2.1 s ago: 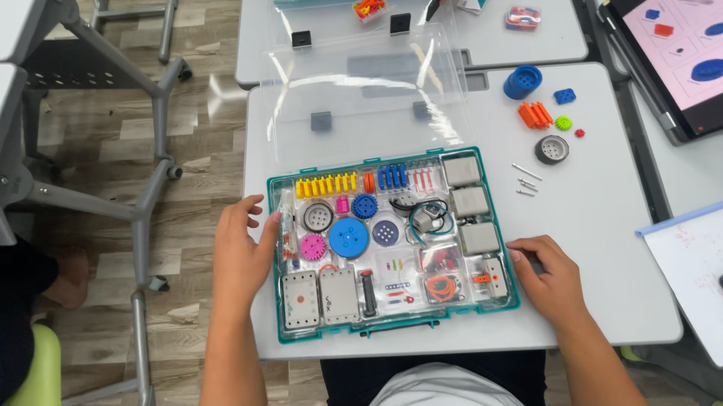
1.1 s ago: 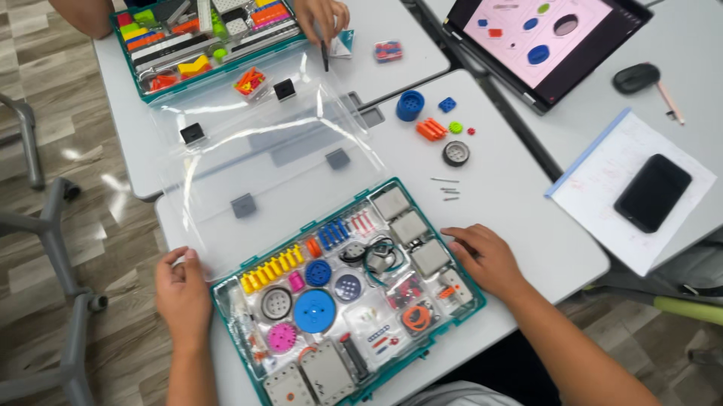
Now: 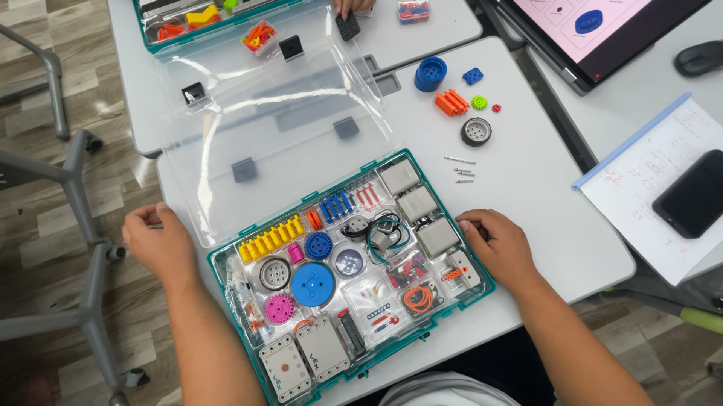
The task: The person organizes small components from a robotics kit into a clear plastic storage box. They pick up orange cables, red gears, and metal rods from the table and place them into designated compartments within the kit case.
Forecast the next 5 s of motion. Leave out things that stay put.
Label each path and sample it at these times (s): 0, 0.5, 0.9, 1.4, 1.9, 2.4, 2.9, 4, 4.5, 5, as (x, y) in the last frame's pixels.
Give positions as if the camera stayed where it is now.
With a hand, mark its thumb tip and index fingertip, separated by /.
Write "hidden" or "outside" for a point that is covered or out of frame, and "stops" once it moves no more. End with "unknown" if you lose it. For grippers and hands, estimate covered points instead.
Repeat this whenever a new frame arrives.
left hand: (162, 205)/(156, 210) (179, 207)/(164, 216) (177, 205)/(166, 218) (182, 207)/(166, 218) stops
right hand: (465, 225)/(461, 220) (461, 228)/(462, 222) (462, 228)/(471, 237) (468, 193)/(477, 174) (467, 184)/(468, 174) (474, 183)/(481, 181) (471, 182)/(477, 178) (467, 172)/(471, 154) (466, 174)/(467, 161) (468, 170)/(467, 162)

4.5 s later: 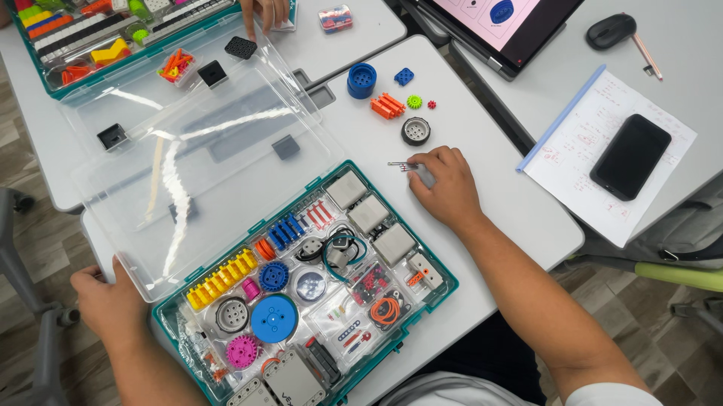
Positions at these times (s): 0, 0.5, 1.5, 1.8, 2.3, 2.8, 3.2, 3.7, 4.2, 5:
long metal rod: (401, 164) (401, 162) (405, 141) (405, 142) (418, 149) stops
bunch of short metal pins: (406, 168) (405, 167) (409, 147) (409, 148) (423, 155) stops
left hand: (120, 259)/(99, 273) (121, 257)/(99, 272) (121, 255)/(100, 269) (120, 258)/(100, 272) (126, 251)/(105, 265) (126, 244)/(109, 250) (136, 257)/(126, 262) (133, 258)/(124, 264) (127, 265)/(106, 280) (109, 273)/(89, 289)
right hand: (411, 176)/(410, 163) (413, 172)/(411, 164) (415, 155)/(417, 146) (416, 154)/(420, 150) (457, 117)/(464, 119) (483, 72)/(494, 41) (482, 67)/(498, 32) (483, 64)/(498, 33) (478, 76)/(484, 48) (471, 74)/(462, 54)

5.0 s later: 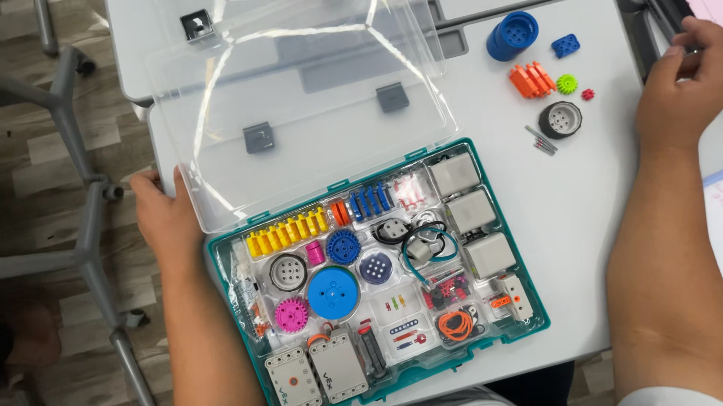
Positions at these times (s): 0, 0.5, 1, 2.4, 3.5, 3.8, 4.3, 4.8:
small clear box of red and black parts: (446, 291) (446, 291) (446, 291) (446, 291) (424, 359) outside outside (492, 386)
left hand: (181, 171)/(160, 180) (217, 158)/(196, 166) (211, 165)/(191, 172) (341, 364)/(333, 332) (392, 375)/(407, 359) outside outside/(515, 368) outside/(471, 356)
right hand: (670, 67)/(676, 35) outside (241, 109)/(222, 78) (550, 310)/(549, 271) outside/(556, 379) outside outside/(530, 392) (497, 401)/(497, 370)

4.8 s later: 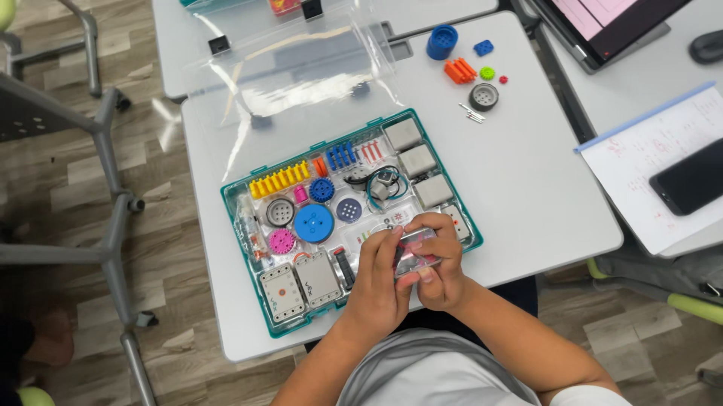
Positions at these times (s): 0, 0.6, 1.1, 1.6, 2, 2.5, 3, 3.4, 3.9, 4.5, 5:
small clear box of red and black parts: (416, 253) (414, 254) (418, 259) (417, 252) (418, 250) (402, 248) (394, 249) (394, 246) (391, 244) (402, 256) (403, 260)
left hand: (419, 276)/(396, 231) (417, 287)/(376, 228) (418, 294)/(369, 222) (418, 281)/(390, 218) (417, 278)/(389, 218) (407, 275)/(375, 218) (401, 272)/(368, 219) (399, 274)/(367, 219) (397, 272)/(362, 216) (409, 281)/(377, 222) (408, 284)/(381, 226)
right hand: (422, 267)/(420, 244) (429, 263)/(419, 238) (439, 217)/(426, 217) (418, 278)/(424, 258) (415, 273)/(418, 255) (514, 172)/(519, 166) (479, 158)/(481, 147) (477, 101)/(482, 92) (479, 159)/(481, 153) (426, 251)/(420, 235) (422, 252)/(416, 237)

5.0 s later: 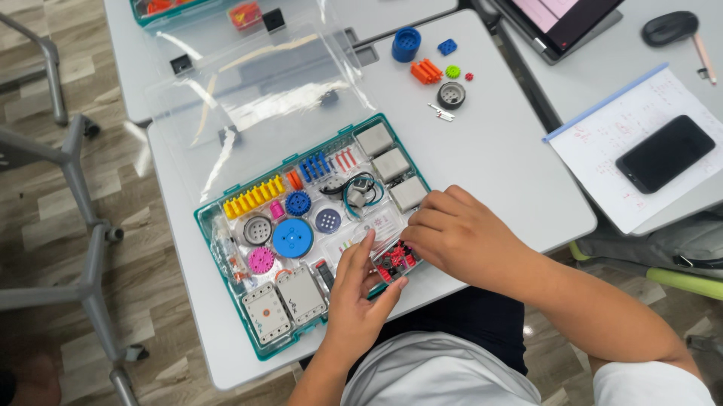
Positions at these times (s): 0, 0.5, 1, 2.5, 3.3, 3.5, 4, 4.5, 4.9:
small clear box of red and black parts: (396, 261) (395, 247) (391, 254) (388, 249) stops
left hand: (404, 284)/(372, 228) (401, 273)/(370, 219) (399, 277)/(372, 223) (393, 273)/(373, 224) (393, 271)/(370, 222) (396, 274)/(373, 225) (394, 271)/(374, 223) stops
right hand: (414, 251)/(407, 237) (418, 240)/(407, 222) (426, 247)/(405, 235) (431, 238)/(419, 227) (430, 204)/(429, 191) (417, 249)/(407, 234) (411, 253)/(406, 236) (416, 225)/(415, 212) (458, 83)/(462, 80)

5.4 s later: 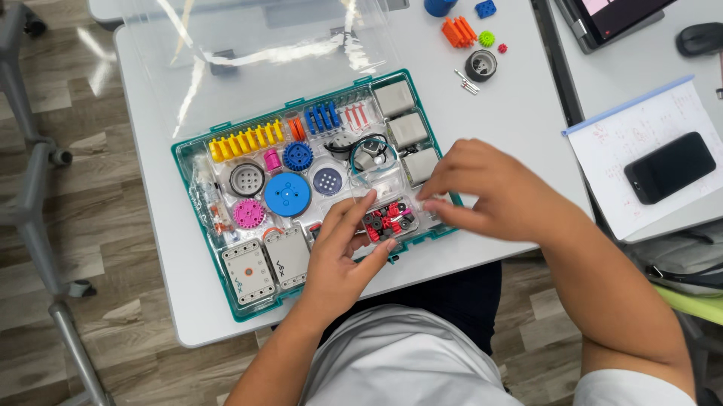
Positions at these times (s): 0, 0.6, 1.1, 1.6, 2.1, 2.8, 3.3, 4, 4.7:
small clear box of red and black parts: (389, 221) (393, 231) (392, 224) (390, 224) (392, 222) (390, 230) (388, 224) (388, 228) (398, 252)
left hand: (391, 247)/(373, 193) (401, 255)/(384, 202) (399, 246)/(381, 194) (394, 246)/(371, 195) (392, 247)/(348, 189) (390, 255)/(346, 200) (389, 249)/(344, 194) (391, 250)/(363, 204) (396, 272)/(383, 238)
right hand: (435, 206)/(431, 196) (419, 227)/(423, 220) (414, 219)/(416, 210) (494, 56)/(497, 54) (475, 117)/(473, 112) (498, 73)/(497, 54) (475, 81)/(497, 61) (472, 114)/(474, 96) (408, 263)/(404, 226)

